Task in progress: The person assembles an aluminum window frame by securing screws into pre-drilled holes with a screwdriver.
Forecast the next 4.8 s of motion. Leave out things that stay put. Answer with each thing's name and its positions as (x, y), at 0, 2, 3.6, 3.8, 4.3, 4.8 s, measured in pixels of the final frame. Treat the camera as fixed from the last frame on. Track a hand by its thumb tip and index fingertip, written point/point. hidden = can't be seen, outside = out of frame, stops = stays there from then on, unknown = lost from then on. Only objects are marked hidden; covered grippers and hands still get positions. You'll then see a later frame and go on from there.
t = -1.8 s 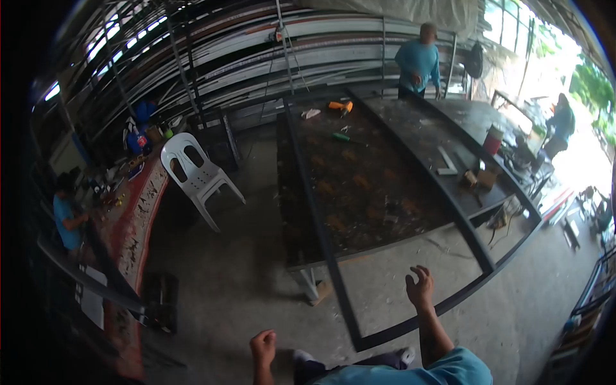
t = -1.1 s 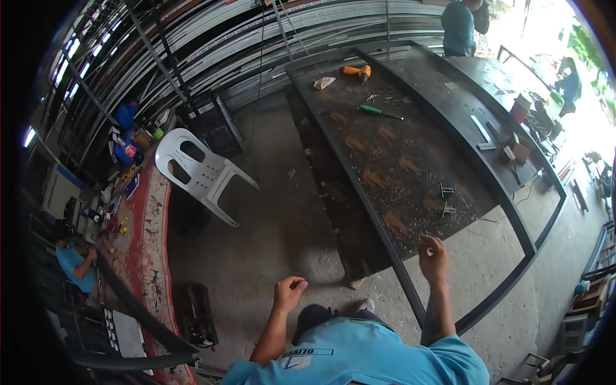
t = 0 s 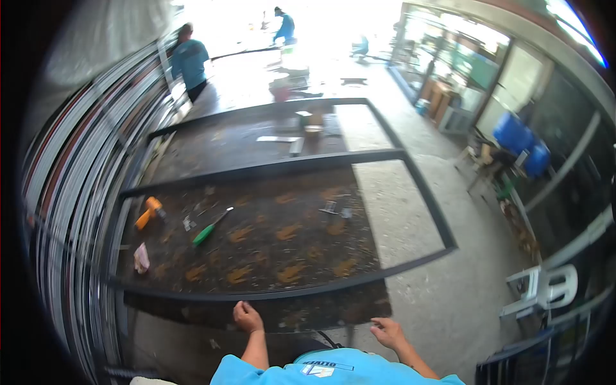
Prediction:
left hand: (244, 303)/(242, 302) (526, 380)/(527, 376) unknown

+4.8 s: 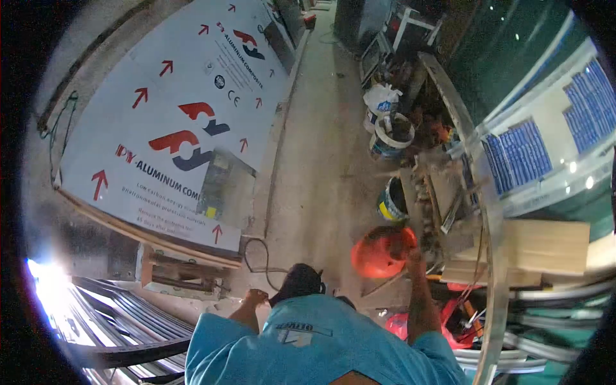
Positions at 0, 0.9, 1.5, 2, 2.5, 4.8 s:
red toolbox lid: (309, 18) (309, 18) (309, 18) (309, 18) (309, 18) outside
left hand: (265, 293)/(266, 297) (292, 86)/(291, 90) (294, 36)/(292, 38) (306, 19)/(304, 22) (301, 6)/(301, 7) outside/(301, 0)
right hand: (402, 261)/(407, 261) (383, 63)/(383, 64) (359, 20)/(361, 21) (350, 12)/(353, 12) outside (314, 0)/(314, 1)

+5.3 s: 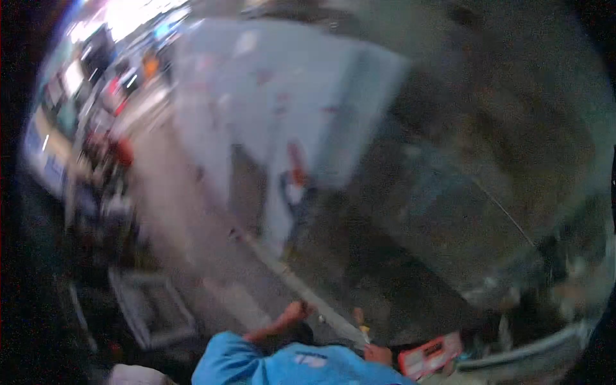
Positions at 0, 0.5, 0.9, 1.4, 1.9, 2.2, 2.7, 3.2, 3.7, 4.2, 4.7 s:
yellow and black screwdriver: (364, 329) (211, 238) (131, 122) (129, 88) (130, 77) (127, 80) (132, 70) (139, 75) (155, 63) (177, 43) (202, 30)
left hand: (313, 305)/(307, 303) (169, 298)/(174, 305) (144, 249)/(150, 260) (119, 187)/(120, 194) (116, 148)/(116, 152) (117, 141)/(117, 145) (114, 101)/(114, 103) (128, 100)/(128, 101) (156, 63)/(156, 63) (177, 43)/(177, 43) (203, 29)/(204, 29)
right hand: (365, 344)/(368, 339) (213, 233)/(213, 227) (141, 120)/(142, 117) (136, 84)/(130, 86) (128, 80)/(130, 79) (127, 78)/(127, 80) (129, 72)/(132, 72) (139, 74)/(141, 76) (155, 61)/(156, 61) (176, 43)/(178, 42) (201, 32)/(202, 30)

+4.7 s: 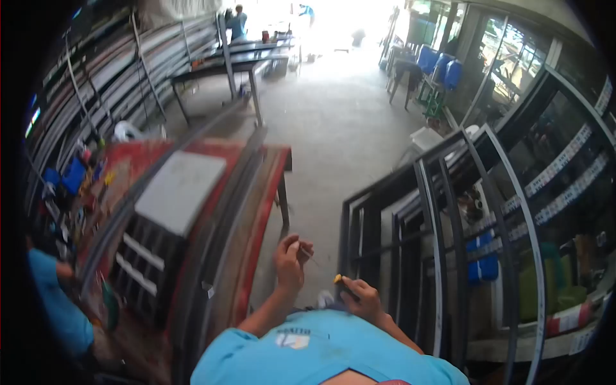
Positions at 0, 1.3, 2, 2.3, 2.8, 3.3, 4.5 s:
yellow and black screwdriver: (336, 277) (333, 64) (336, 51) (332, 48) (313, 46) (307, 49) (308, 48)
left hand: (297, 248)/(299, 241) (317, 60)/(316, 60) (326, 48)/(327, 49) (321, 45)/(322, 46) (305, 44)/(306, 45) (300, 45)/(298, 46) (300, 45)/(298, 46)
right hand: (345, 295)/(344, 278) (339, 63)/(336, 66) (339, 51)/(338, 52) (335, 48)/(334, 49) (316, 47)/(315, 47) (310, 51)/(309, 49) (311, 50)/(309, 49)

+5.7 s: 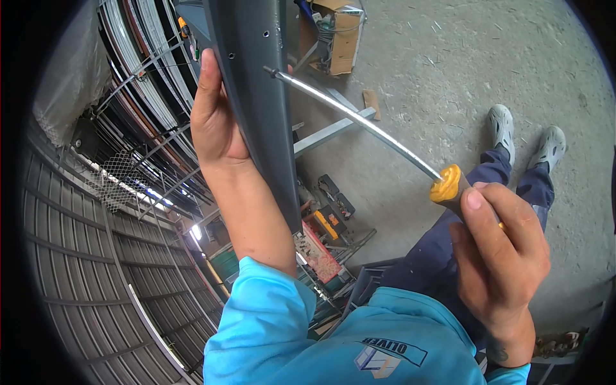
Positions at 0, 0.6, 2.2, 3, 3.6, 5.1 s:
yellow and black screwdriver: (437, 178) (420, 163) (416, 160) (411, 160) (408, 160) (348, 197)
small dark screw: (270, 71) (245, 60) (243, 57) (240, 55) (237, 53) hidden
left hand: (190, 67)/(242, 37) (195, 66)/(254, 40) (196, 74)/(248, 50) (196, 76)/(247, 51) (197, 74)/(253, 48) (173, 99)/(215, 30)
right hand: (466, 232)/(468, 196) (457, 218)/(456, 176) (456, 214)/(457, 172) unknown

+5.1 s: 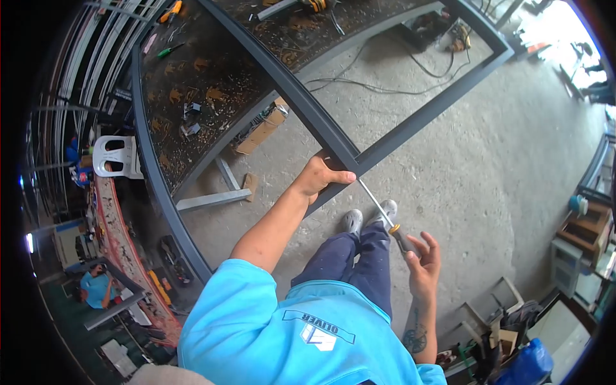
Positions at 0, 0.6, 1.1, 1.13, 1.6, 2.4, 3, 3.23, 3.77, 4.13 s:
left hand: (355, 180)/(352, 155) (351, 184)/(352, 162) (351, 180)/(353, 160) (351, 180)/(353, 160) (351, 180)/(352, 162) (352, 177)/(352, 161) (351, 128)/(353, 142) (348, 141)/(353, 154) (345, 145)/(348, 160) (343, 145)/(343, 157)
right hand: (407, 253)/(421, 233) (410, 249)/(413, 234) (408, 251)/(420, 233) (410, 250)/(421, 233) (416, 247)/(423, 231) (415, 236)/(405, 236) (400, 245)/(408, 234) (403, 244)/(408, 231) (402, 246)/(406, 229) (407, 235)/(396, 232)

